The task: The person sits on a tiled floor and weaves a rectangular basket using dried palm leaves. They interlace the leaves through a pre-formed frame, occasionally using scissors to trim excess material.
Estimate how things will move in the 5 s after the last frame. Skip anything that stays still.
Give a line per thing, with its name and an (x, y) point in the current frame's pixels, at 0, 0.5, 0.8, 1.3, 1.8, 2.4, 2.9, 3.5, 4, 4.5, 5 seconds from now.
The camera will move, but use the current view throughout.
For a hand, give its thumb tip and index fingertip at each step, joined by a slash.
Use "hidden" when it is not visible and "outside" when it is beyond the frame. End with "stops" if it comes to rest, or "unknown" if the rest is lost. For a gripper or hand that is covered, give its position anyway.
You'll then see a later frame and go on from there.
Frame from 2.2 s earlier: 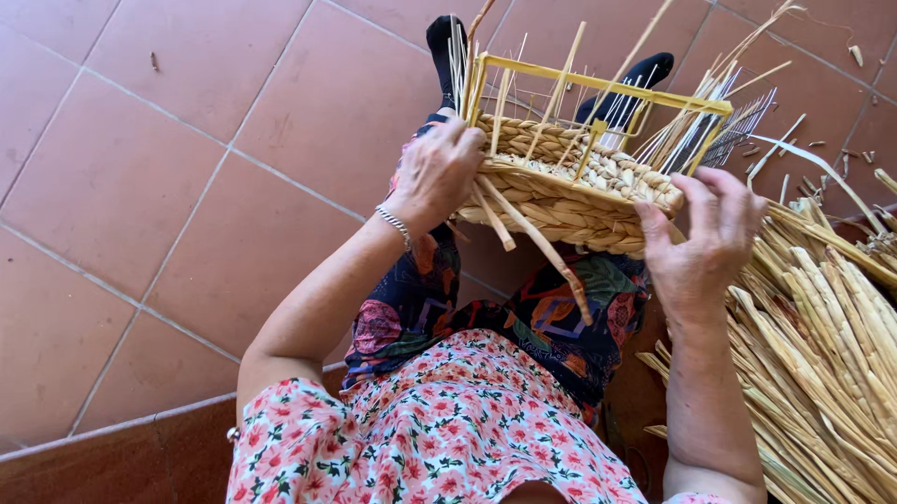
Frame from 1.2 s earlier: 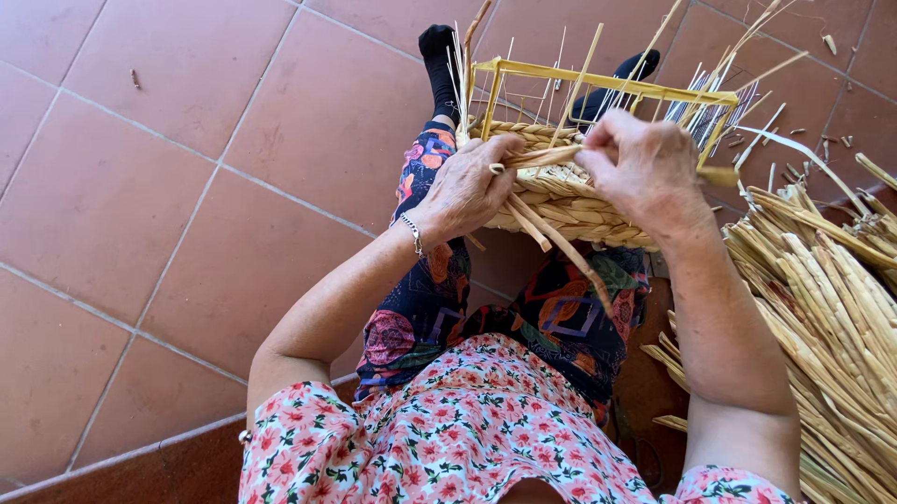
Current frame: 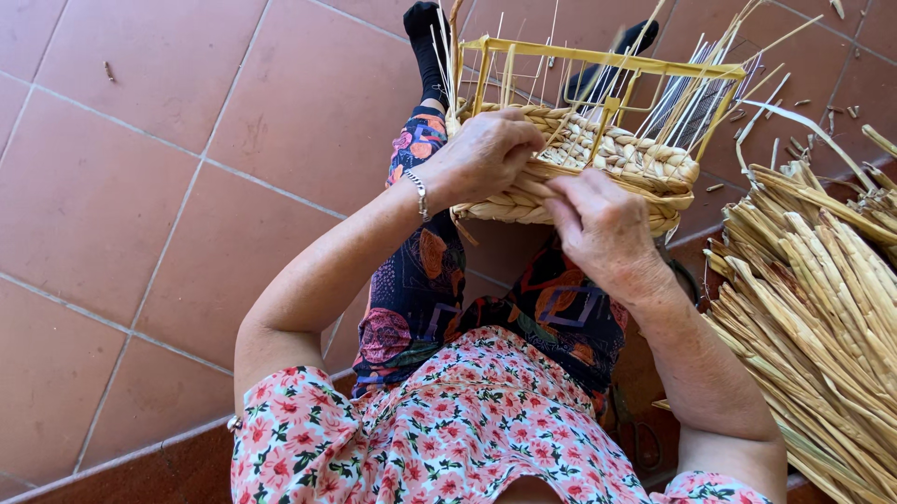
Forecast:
woven rectangular basket on frame: (575, 154) (572, 155) (577, 151) (569, 170) (555, 182) (585, 173) (579, 148) (573, 148) (571, 153) stops
dried palm leaf strand: hidden hidden hidden hidden hidden (772, 283) (676, 225) (669, 233) (688, 213) (700, 226) (641, 245)
left hand: (520, 152)/(538, 143) (536, 180)/(538, 155) (513, 182)/(526, 164) (506, 167)/(502, 159) (486, 174)/(475, 173) (516, 180)/(514, 173) (507, 197)/(515, 184) (523, 158)/(518, 135) (519, 157)/(518, 131) (553, 157)/(559, 130) (563, 198)/(539, 179)
right hand: (547, 200)/(553, 185) (566, 167)/(573, 165) (542, 164)/(569, 160) (568, 224)/(595, 233) (721, 297)/(734, 296) (718, 244)/(729, 241) (544, 177)/(561, 172) (549, 194)/(576, 180) (571, 161)/(595, 161) (579, 172)/(609, 171) (615, 144)/(640, 146)

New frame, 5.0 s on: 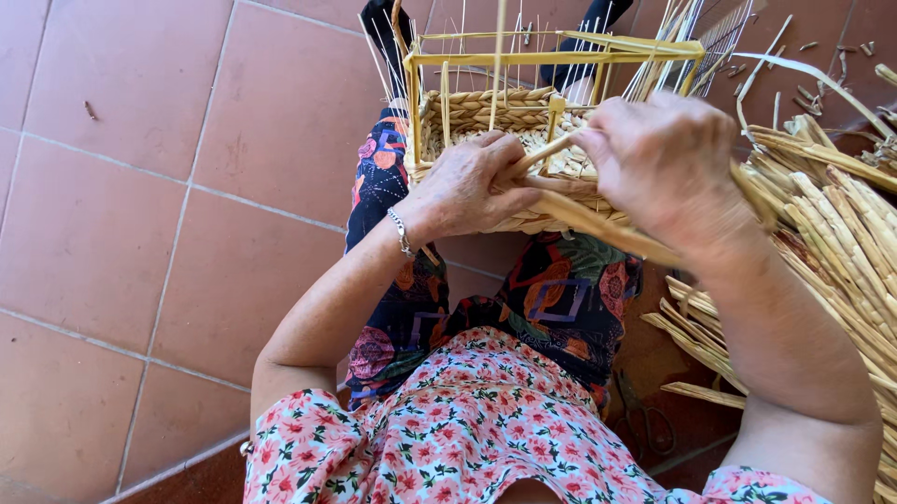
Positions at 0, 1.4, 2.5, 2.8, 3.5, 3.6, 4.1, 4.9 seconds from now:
dried palm leaf strand: (617, 235) (601, 217) hidden hidden hidden hidden hidden hidden
left hand: (530, 193)/(505, 175) (516, 145)/(522, 122) (515, 164)/(521, 124) (535, 159)/(521, 163) (524, 117)/(523, 121) (533, 136)/(532, 130) (540, 135)/(530, 131) (492, 124)/(500, 103)
right hand: (578, 131)/(606, 129) (580, 226)/(597, 204) (559, 138)/(556, 115) (553, 131)/(543, 122) (578, 128)/(575, 121) (579, 117)/(581, 119) (632, 150)/(632, 140) (634, 187)/(612, 186)

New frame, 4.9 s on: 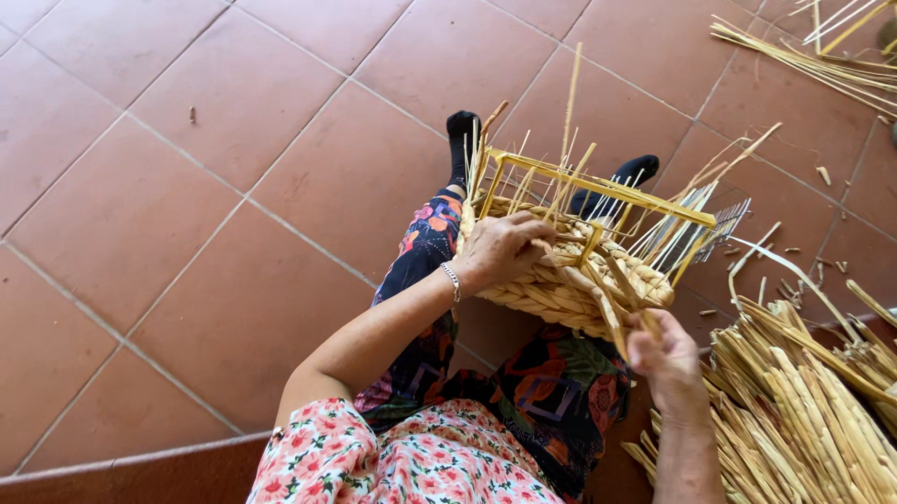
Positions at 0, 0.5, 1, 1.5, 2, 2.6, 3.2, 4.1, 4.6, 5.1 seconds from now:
woven rectangular basket on frame: (568, 259) (567, 258) (548, 275) (541, 284) (545, 283) (546, 283) (542, 281) (554, 282) (556, 288) (567, 303)
left hand: (540, 241)/(552, 228) (483, 217)/(478, 205) (465, 218)/(458, 234) (545, 289)/(552, 271) (567, 286)/(551, 279) (572, 293)/(562, 302) (560, 350)/(553, 324) (571, 316)/(578, 307) (569, 316)/(570, 311) (555, 329)/(556, 324)
right hand: (644, 326)/(624, 320) (775, 378)/(744, 372) (799, 436)/(750, 420) (598, 346)/(618, 341) (587, 349)/(592, 353) (572, 354)/(584, 346) (600, 331)/(599, 325) (592, 343)/(612, 355) (602, 373)/(609, 385) (664, 484)/(658, 478)

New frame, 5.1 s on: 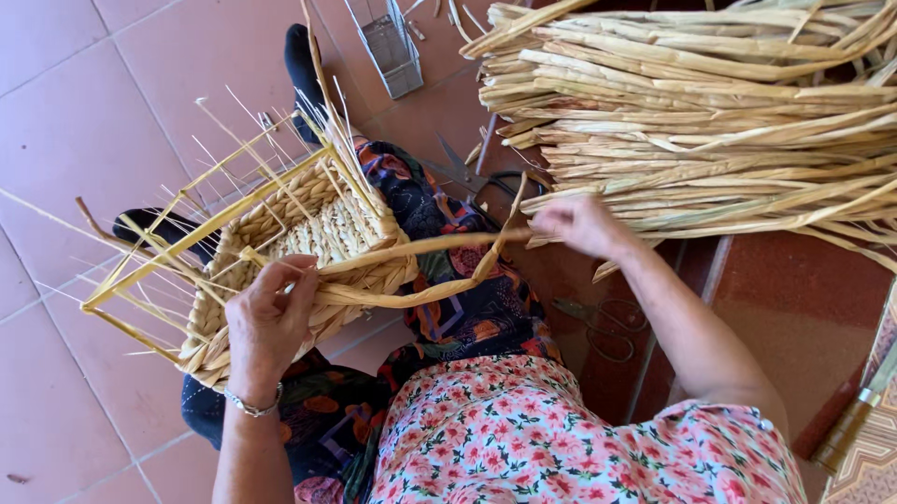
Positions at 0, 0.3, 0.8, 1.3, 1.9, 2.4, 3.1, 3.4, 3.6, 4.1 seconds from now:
woven rectangular basket on frame: (294, 252) (297, 248) (282, 250) (265, 251) (268, 250) (285, 246) (272, 251) stops
dried palm leaf strand: hidden hidden (592, 105) (459, 198) (437, 173) (482, 166) (474, 175) (476, 166) (474, 163) hidden
left hand: (313, 278)/(313, 270) (317, 279)/(313, 275) (323, 279)/(315, 263) (316, 281)/(306, 271) (314, 247)/(286, 221) (329, 243)/(337, 216) (331, 233)/(318, 209) (346, 256)/(332, 244) (362, 241)/(315, 207) (339, 260)/(329, 251)
right hand: (538, 224)/(535, 223) (556, 115)/(557, 115) (541, 87)/(543, 91) (340, 246)/(359, 235) (340, 247)/(346, 233) (414, 234)/(419, 209) (388, 193)/(394, 182) (365, 223)/(368, 209) (357, 215)/(355, 197) (344, 230)/(374, 206)

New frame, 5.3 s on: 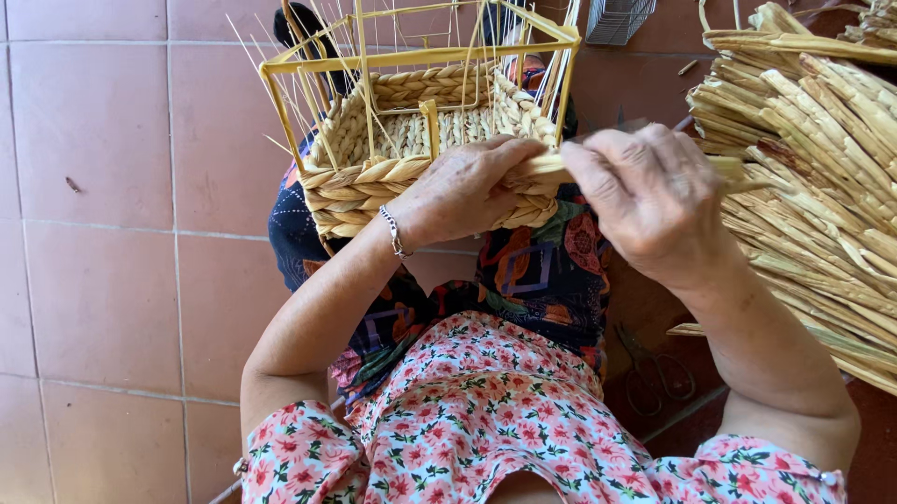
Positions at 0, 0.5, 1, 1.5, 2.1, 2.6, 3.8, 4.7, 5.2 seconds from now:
left hand: (514, 191)/(539, 148) (523, 160)/(525, 137) (512, 196)/(508, 189) (519, 150)/(508, 110) (530, 194)/(548, 159) (534, 173)/(537, 147) (543, 146)/(538, 114) (535, 159)/(550, 148) (504, 168)/(516, 154)
right hand: (576, 168)/(572, 147) (590, 148)/(591, 134) (529, 152)/(562, 151) (564, 234)/(594, 209) (749, 201)/(781, 199) (552, 169)/(563, 167) (586, 102)/(588, 84) (588, 131)/(575, 135) (696, 139)/(670, 149)

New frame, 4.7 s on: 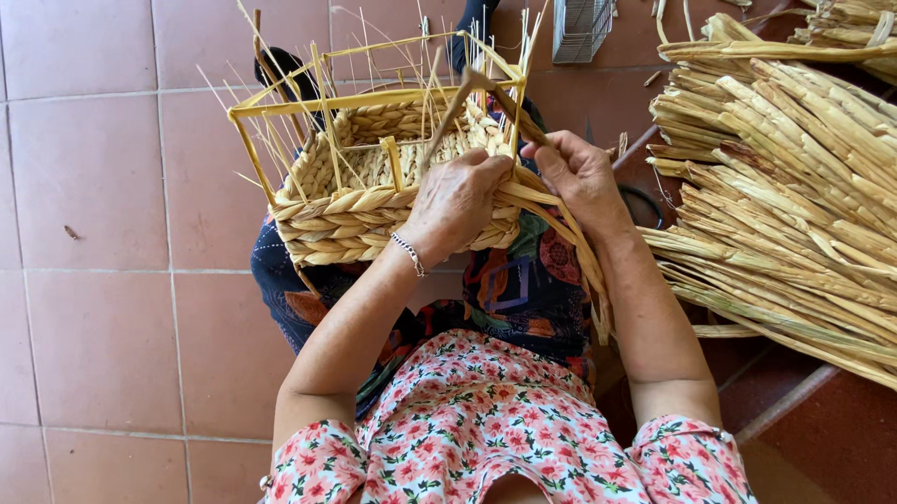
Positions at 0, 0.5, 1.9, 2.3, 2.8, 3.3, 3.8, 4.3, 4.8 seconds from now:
left hand: (494, 180)/(507, 169) (460, 192)/(468, 179) (484, 227)/(496, 217) (493, 262)/(520, 225) (501, 143)/(480, 101) (499, 158)/(489, 111) (460, 183)/(456, 161) (484, 250)/(479, 259) (421, 249)/(419, 245)
right hand: (540, 152)/(529, 156) (645, 150)/(621, 161) (532, 156)/(528, 175) (519, 137)/(529, 125) (533, 140)/(502, 151) (532, 154)/(514, 131) (520, 160)/(512, 150) (507, 137)/(506, 142) (516, 151)/(524, 129)

